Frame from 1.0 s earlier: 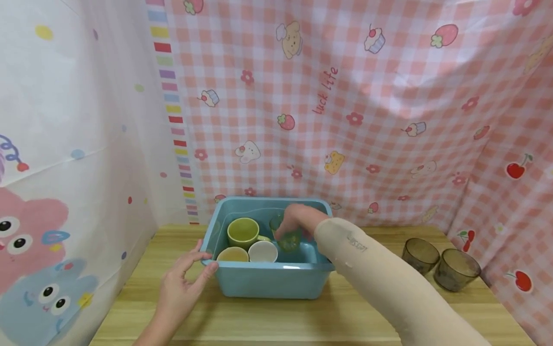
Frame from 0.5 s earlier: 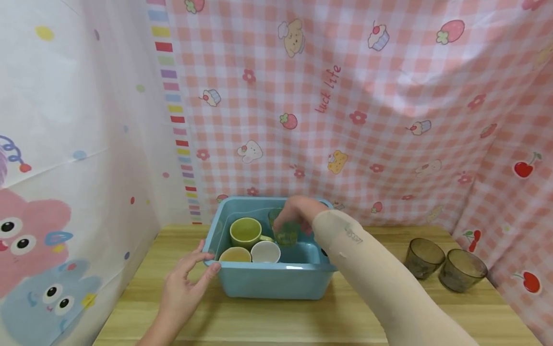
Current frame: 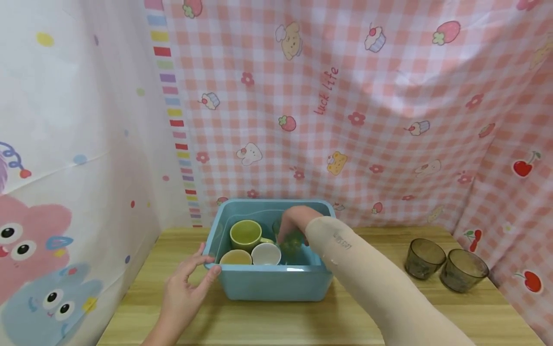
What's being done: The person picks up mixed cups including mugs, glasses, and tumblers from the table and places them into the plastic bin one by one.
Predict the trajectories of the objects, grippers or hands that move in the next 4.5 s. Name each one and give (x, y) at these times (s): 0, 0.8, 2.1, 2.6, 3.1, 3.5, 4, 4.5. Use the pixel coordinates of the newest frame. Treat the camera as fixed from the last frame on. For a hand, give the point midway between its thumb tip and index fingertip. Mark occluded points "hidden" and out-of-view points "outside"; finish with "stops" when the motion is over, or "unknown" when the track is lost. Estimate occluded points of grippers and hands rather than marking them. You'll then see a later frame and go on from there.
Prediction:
right hand: (283, 235) (293, 241) (357, 176) (406, 176) (422, 184) (433, 206) (428, 219) (418, 233)

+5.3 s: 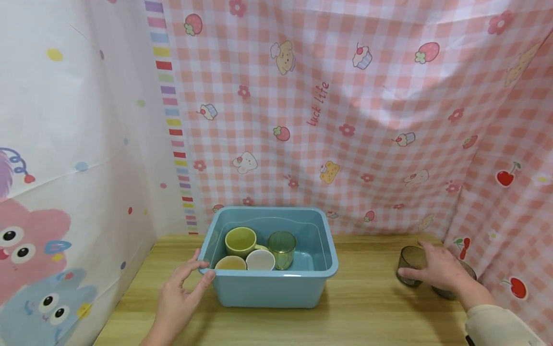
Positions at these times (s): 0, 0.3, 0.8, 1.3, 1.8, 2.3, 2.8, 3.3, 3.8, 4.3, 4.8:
smoky brown glass tumbler: (412, 266) (413, 266) (412, 265) (412, 266) (412, 265) (414, 263) (412, 256) (408, 247) (407, 244) (405, 240) (402, 239)
right hand: (402, 250) (402, 252) (404, 251) (404, 250) (405, 248) (407, 245) (406, 239) (403, 231) (400, 228) (399, 225) (396, 224)

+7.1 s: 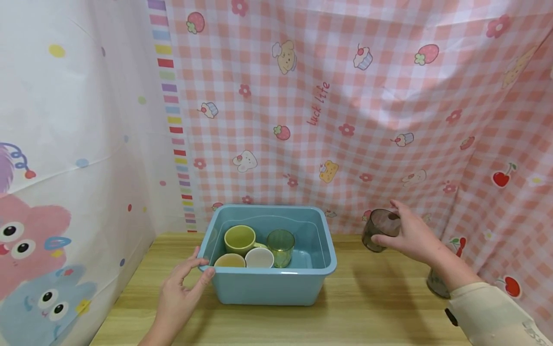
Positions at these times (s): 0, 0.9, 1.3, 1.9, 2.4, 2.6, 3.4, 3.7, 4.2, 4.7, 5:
smoky brown glass tumbler: (380, 230) (370, 225) (364, 221) (349, 217) (331, 217) (322, 220) (295, 239) (293, 243) (291, 250) (289, 256) (289, 257)
right hand: (374, 215) (365, 210) (359, 206) (345, 202) (327, 203) (316, 206) (289, 224) (288, 229) (285, 239) (284, 245) (285, 246)

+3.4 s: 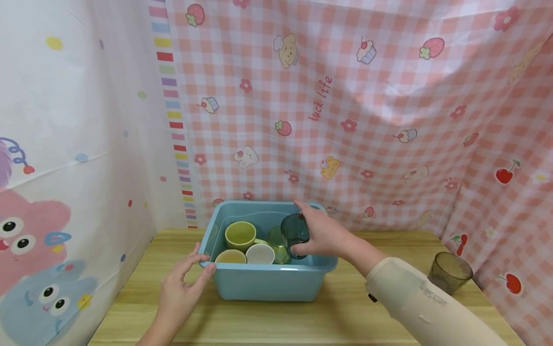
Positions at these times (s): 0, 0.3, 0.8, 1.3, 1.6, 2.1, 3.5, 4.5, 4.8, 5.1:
smoky brown glass tumbler: (296, 235) (293, 240) (292, 247) (290, 252) (290, 253) (290, 255) (293, 256) stops
right hand: (290, 221) (289, 226) (286, 235) (285, 242) (286, 243) (289, 241) (286, 235) (345, 209) (380, 204) (411, 203)

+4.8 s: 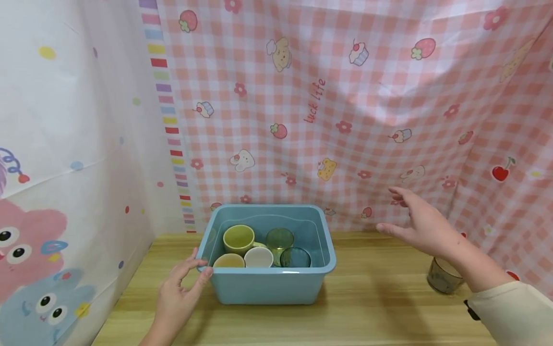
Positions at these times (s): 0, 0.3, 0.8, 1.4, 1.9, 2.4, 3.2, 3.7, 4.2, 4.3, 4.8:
smoky brown glass tumbler: (446, 276) (446, 276) (446, 276) (446, 276) (446, 276) (446, 276) (442, 267) (442, 268) (441, 266) (442, 264) (444, 254)
right hand: (376, 204) (407, 203) (448, 206) (465, 224) (454, 235) (446, 246) (439, 251) (440, 252) (441, 250) (442, 248) (446, 238)

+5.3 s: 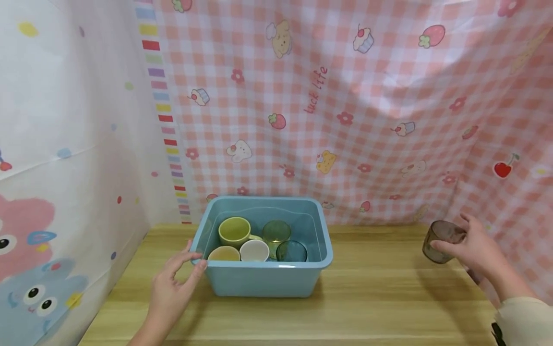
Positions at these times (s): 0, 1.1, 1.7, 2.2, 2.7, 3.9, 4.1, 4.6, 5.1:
smoky brown glass tumbler: (443, 241) (420, 222) (414, 215) (402, 212) (375, 205) (308, 202) (304, 204) (299, 210) (296, 217)
right hand: (440, 223) (415, 205) (407, 199) (394, 195) (366, 190) (302, 191) (298, 193) (293, 201) (292, 209)

